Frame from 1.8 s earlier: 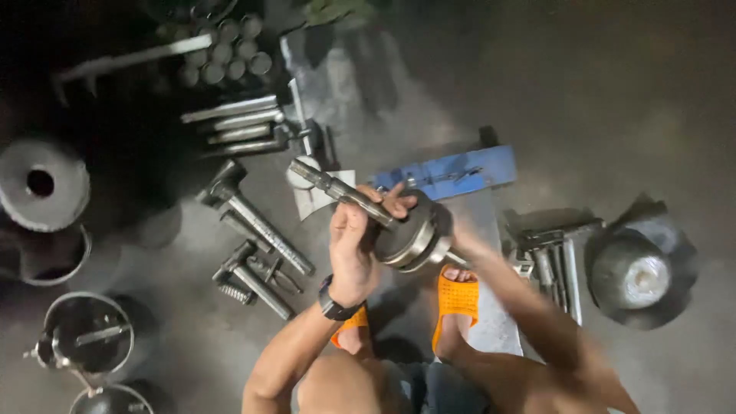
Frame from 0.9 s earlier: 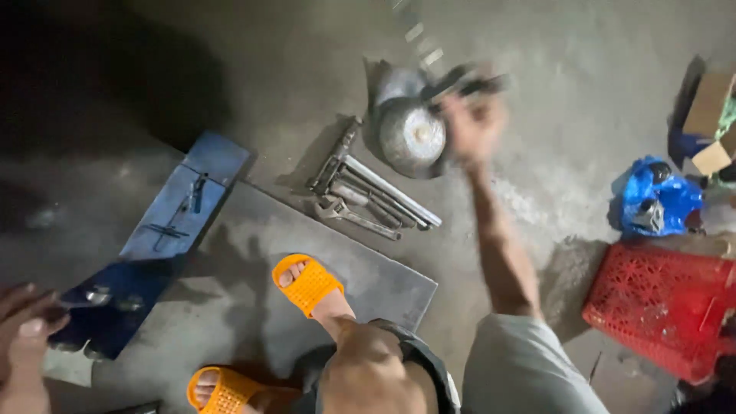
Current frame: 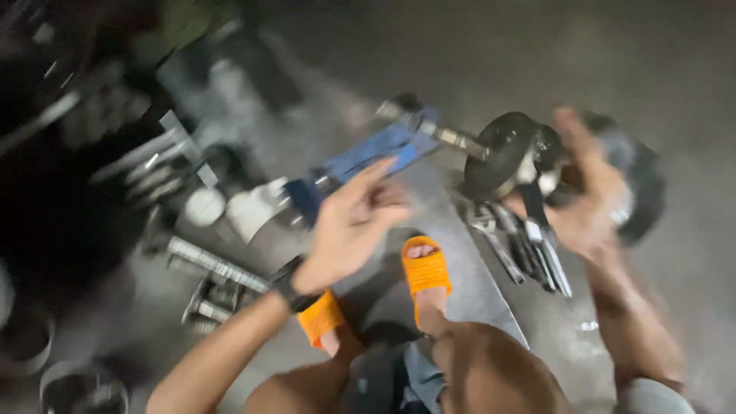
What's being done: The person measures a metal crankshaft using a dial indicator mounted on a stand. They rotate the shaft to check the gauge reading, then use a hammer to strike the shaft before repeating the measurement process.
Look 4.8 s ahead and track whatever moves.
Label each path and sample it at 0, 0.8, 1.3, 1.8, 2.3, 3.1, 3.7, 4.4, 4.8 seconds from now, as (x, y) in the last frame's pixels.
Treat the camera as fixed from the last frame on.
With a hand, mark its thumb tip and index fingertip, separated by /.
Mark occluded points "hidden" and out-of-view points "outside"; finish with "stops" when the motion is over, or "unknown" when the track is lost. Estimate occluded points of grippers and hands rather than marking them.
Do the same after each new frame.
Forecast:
steel crankshaft with connecting rod: (514, 159) (306, 214) (310, 208) (348, 195) (338, 196) (339, 198) (340, 196) (347, 196) (349, 195)
dial indicator on magnetic stand: (207, 181) (207, 181) (207, 181) (207, 181) (207, 181) (207, 181) (207, 181) (225, 182) (232, 180)
left hand: (397, 211)/(390, 182) (276, 240)/(275, 231) (287, 230)/(286, 227) (300, 254)/(300, 241) (318, 270)/(319, 254) (316, 266)/(320, 252) (223, 206)/(191, 196) (233, 180)/(189, 151) (241, 176)/(196, 152)
right hand: (516, 207)/(561, 119) (345, 198)/(333, 186) (343, 194)/(328, 185) (381, 160)/(390, 167) (373, 185)/(366, 174) (373, 189)/(367, 174) (369, 173)/(373, 177) (373, 163)/(383, 179) (380, 177)/(378, 179)

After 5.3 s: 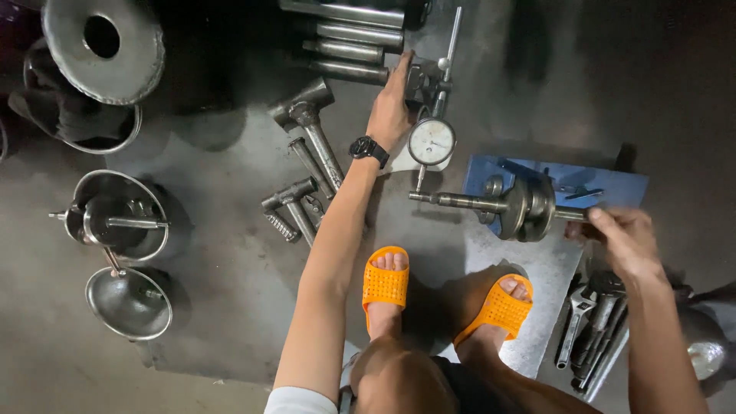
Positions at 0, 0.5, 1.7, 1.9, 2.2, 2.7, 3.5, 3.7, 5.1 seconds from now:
steel crankshaft with connecting rod: (528, 208) (526, 205) (525, 205) (526, 205) (527, 206) (562, 238) (360, 246) (99, 224) (47, 125)
large steel hammer: (319, 141) (319, 141) (319, 141) (319, 141) (319, 141) (319, 141) (319, 141) (311, 161) outside
left hand: (401, 109)/(408, 51) (416, 232)/(416, 220) (433, 252)/(433, 243) (434, 252)/(434, 241) (452, 229)/(445, 212) (493, 232)/(486, 243) (284, 266)/(322, 252) (80, 244)/(96, 254) (29, 128)/(55, 142)
right hand: (589, 211)/(580, 226) (584, 233)/(582, 194) (588, 210)/(577, 219) (583, 222)/(580, 210) (576, 233)/(584, 195) (603, 236)/(592, 182) (425, 297)/(413, 169) (294, 134)/(305, 120) outside

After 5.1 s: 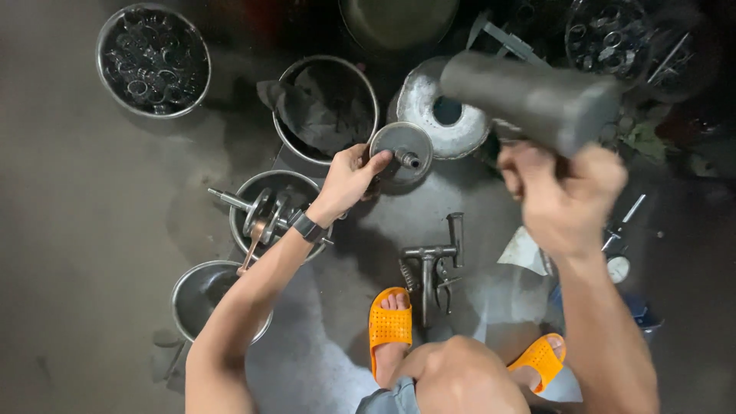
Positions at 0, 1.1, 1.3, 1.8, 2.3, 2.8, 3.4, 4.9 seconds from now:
steel crankshaft with connecting rod: (399, 155) (396, 163) (417, 191) (632, 354) outside outside (680, 356) (617, 332)
large steel hammer: (535, 127) (473, 217) (475, 219) (489, 233) stops
left hand: (389, 152)/(382, 165) (384, 165)/(382, 173) (394, 190)/(399, 203) (595, 327)/(588, 354) outside (700, 378)/(690, 357) (645, 346)/(644, 344) (592, 366)/(593, 355)
right hand: (515, 139)/(504, 160) (478, 219)/(487, 204) (466, 228)/(475, 215) (644, 378)/(672, 383) outside outside (696, 375)/(704, 363) (661, 353)/(654, 346)

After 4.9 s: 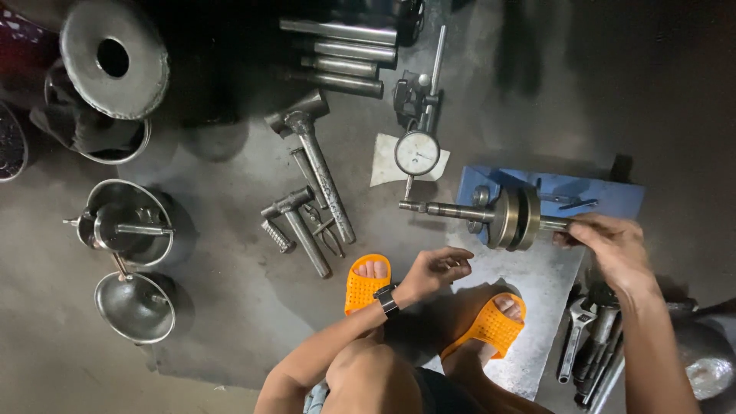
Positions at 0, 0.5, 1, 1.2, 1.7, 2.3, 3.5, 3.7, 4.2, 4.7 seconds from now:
left hand: (468, 272)/(473, 258) (468, 271)/(473, 260) (463, 269)/(470, 257) (416, 216)/(421, 216) (418, 115)/(404, 73) (405, 119)/(400, 71) (393, 229)/(386, 211) (398, 255)/(398, 247) (411, 262)/(412, 256) (447, 244)/(444, 232)
right hand: (570, 229)/(569, 222) (583, 221)/(585, 222) (571, 241)/(569, 214) (574, 227)/(567, 225) (582, 218)/(570, 230) (591, 221)/(606, 230) (573, 243)/(572, 211) (585, 225)/(593, 230) (576, 227)/(578, 225) (576, 236)/(571, 202)

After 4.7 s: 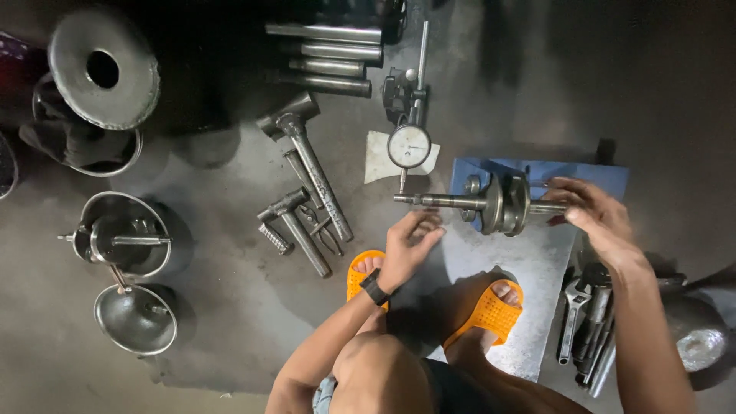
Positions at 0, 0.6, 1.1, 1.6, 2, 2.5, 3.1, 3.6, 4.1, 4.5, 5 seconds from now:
steel crankshaft with connecting rod: (506, 205) (503, 203) (544, 297) (542, 276) (570, 355) (548, 258) (519, 225) (511, 214) (500, 204) stops
left hand: (442, 232)/(439, 220) (462, 211)/(457, 205) (468, 266)/(582, 271) (493, 231)/(554, 224) (683, 288)/(601, 330) (453, 249)/(449, 218) (455, 219)/(455, 223) (446, 207)/(447, 210) (427, 235)/(431, 225) (430, 250)/(434, 242) (428, 249)/(432, 244)
right hand: (565, 216)/(558, 184) (545, 226)/(552, 200) (623, 299)/(606, 292) outside/(591, 331) outside (583, 329)/(604, 297) (547, 257)/(559, 247) (528, 236)/(538, 227) (618, 202)/(607, 198) (584, 208)/(578, 211) (586, 218)/(581, 202)

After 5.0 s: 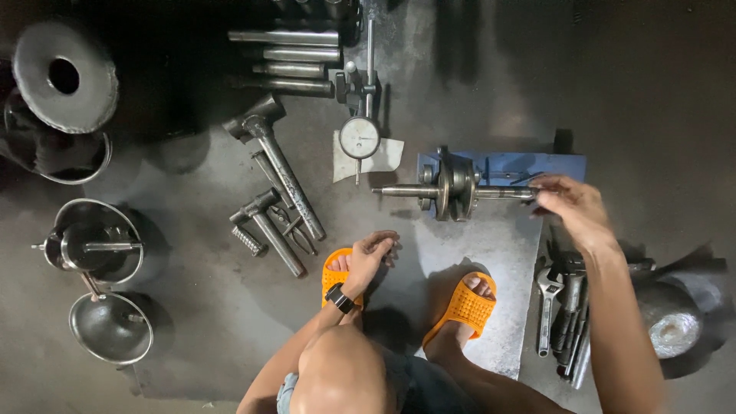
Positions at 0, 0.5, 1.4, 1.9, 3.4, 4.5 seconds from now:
steel crankshaft with connecting rod: (457, 189) (457, 189) (459, 199) (460, 203) stops
dial indicator on magnetic stand: (360, 112) (360, 112) (389, 108) (411, 114) (411, 121) (411, 121)
left hand: (392, 241)/(398, 236) (355, 177)/(353, 164) (395, 106)/(369, 58) (400, 109)/(387, 59) (403, 115)/(384, 64) (393, 118)/(385, 66)
right hand: (536, 201)/(532, 186) (532, 207)/(534, 187) (550, 193)/(528, 189) (541, 196)/(536, 199) (537, 207)/(537, 198) (539, 207)/(539, 198)

